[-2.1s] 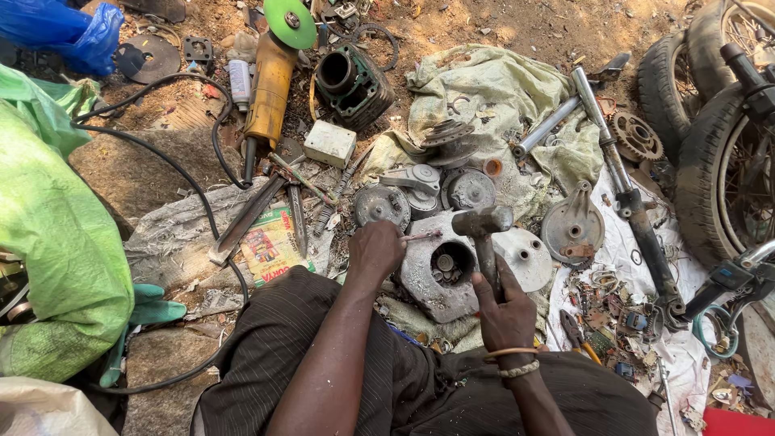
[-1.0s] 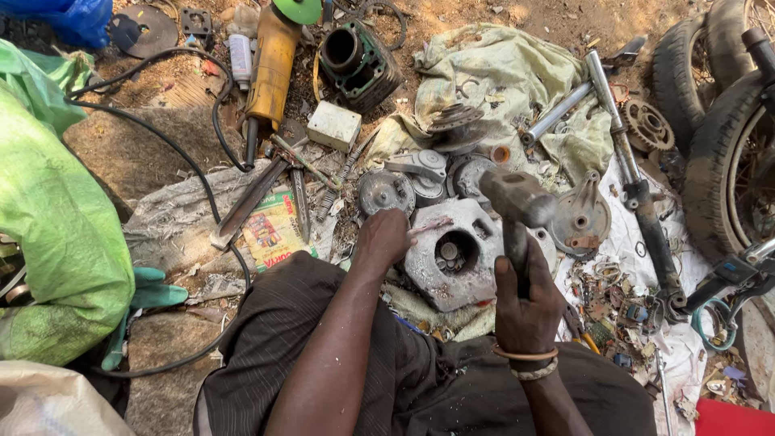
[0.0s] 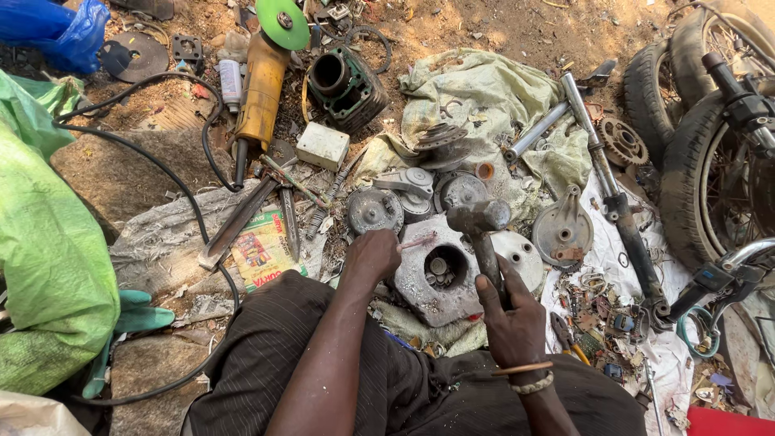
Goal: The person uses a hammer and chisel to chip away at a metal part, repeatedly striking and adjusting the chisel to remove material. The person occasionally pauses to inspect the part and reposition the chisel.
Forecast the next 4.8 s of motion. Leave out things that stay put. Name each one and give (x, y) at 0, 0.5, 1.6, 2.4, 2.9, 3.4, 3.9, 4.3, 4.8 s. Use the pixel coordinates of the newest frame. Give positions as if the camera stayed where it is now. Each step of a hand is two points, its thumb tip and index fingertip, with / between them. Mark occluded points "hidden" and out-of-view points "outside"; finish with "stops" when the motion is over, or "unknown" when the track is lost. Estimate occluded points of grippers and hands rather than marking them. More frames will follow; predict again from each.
metal-handled hammer: (482, 240) (488, 236) (468, 266) (479, 244) (469, 323) (465, 340) stops
thin pinkish metal rod: (413, 242) (417, 240) (415, 243) (418, 239) (417, 230) (458, 231) (470, 223) (478, 232) (473, 232)
left hand: (391, 249)/(391, 256) (395, 242)/(391, 250) (391, 239)/(392, 246) (388, 239)/(389, 244) (404, 244)/(393, 252) (455, 251)/(458, 257) (339, 159)/(333, 159) (319, 158)/(321, 160) (290, 152)/(296, 152)
right hand: (487, 279)/(507, 256) (483, 277)/(503, 251) (460, 289)/(475, 273) (467, 271)/(486, 251) (466, 348)/(457, 348) (454, 264)/(457, 244) (478, 237)/(482, 236) (492, 229)/(495, 228) (489, 240)/(491, 237)

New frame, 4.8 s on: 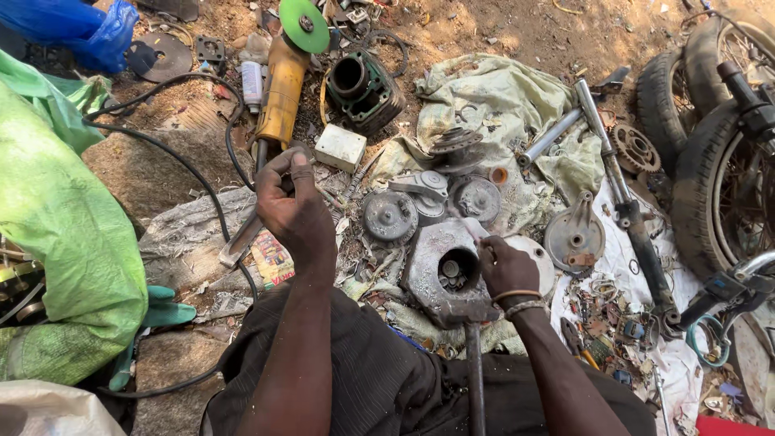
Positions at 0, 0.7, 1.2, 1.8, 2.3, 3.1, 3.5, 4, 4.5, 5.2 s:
thin pinkish metal rod: (478, 236) (479, 209) (489, 203) (456, 250) (450, 252) (409, 206) (421, 215) (434, 226) (456, 236) (467, 269)
yellow-handled cutting pliers: (580, 346) (580, 346) (580, 346) (580, 346) (580, 346) (580, 346) (578, 338) (567, 336) (588, 333) (481, 336)
left hand: (297, 164)/(303, 163) (293, 171)/(298, 169) (298, 161)/(307, 165) (440, 219)/(444, 205) (437, 213)/(441, 209) (421, 214)/(419, 203) (401, 217)/(400, 198) (433, 237)/(429, 237) (450, 239)/(453, 243) (463, 272)/(464, 267)
right hand: (494, 243)/(496, 240) (499, 236)/(503, 235) (493, 238)/(499, 234) (472, 281)/(455, 276) (471, 282)/(450, 283) (472, 282)/(476, 272) (575, 324)/(581, 326) (561, 350)/(577, 341) (605, 345)/(602, 334) (491, 339)/(465, 309)

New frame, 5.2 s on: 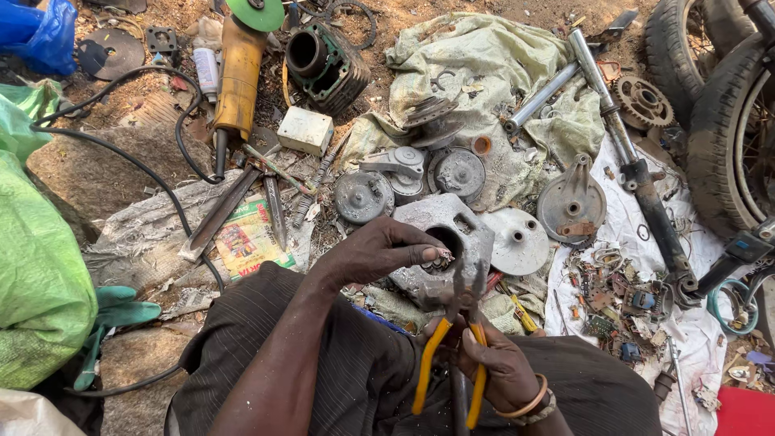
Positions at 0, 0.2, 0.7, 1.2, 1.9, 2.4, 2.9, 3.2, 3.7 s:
thin pinkish metal rod: (441, 253) (441, 252) (437, 254) (435, 259) (431, 256) (402, 202) (430, 226) hidden hidden
yellow-handled cutting pliers: (458, 325) (468, 321) (482, 313) (491, 308) (527, 310) (626, 339) (481, 314) (487, 308) (564, 270)
left hand: (433, 257)/(439, 251) (433, 254)/(437, 249) (431, 259)/(433, 253) (430, 262)/(433, 256) (424, 260)/(419, 258) (389, 207)/(388, 204) (456, 241)/(460, 239) (68, 196)/(91, 194) (269, 300)/(285, 261)
right hand: (467, 328)/(443, 296) (469, 327)/(451, 308) (480, 328)/(469, 298) (488, 320)/(477, 290) (541, 328)/(529, 294) (621, 352)/(626, 336) (474, 324)/(479, 307) (487, 309)/(479, 289) (571, 264)/(563, 259)

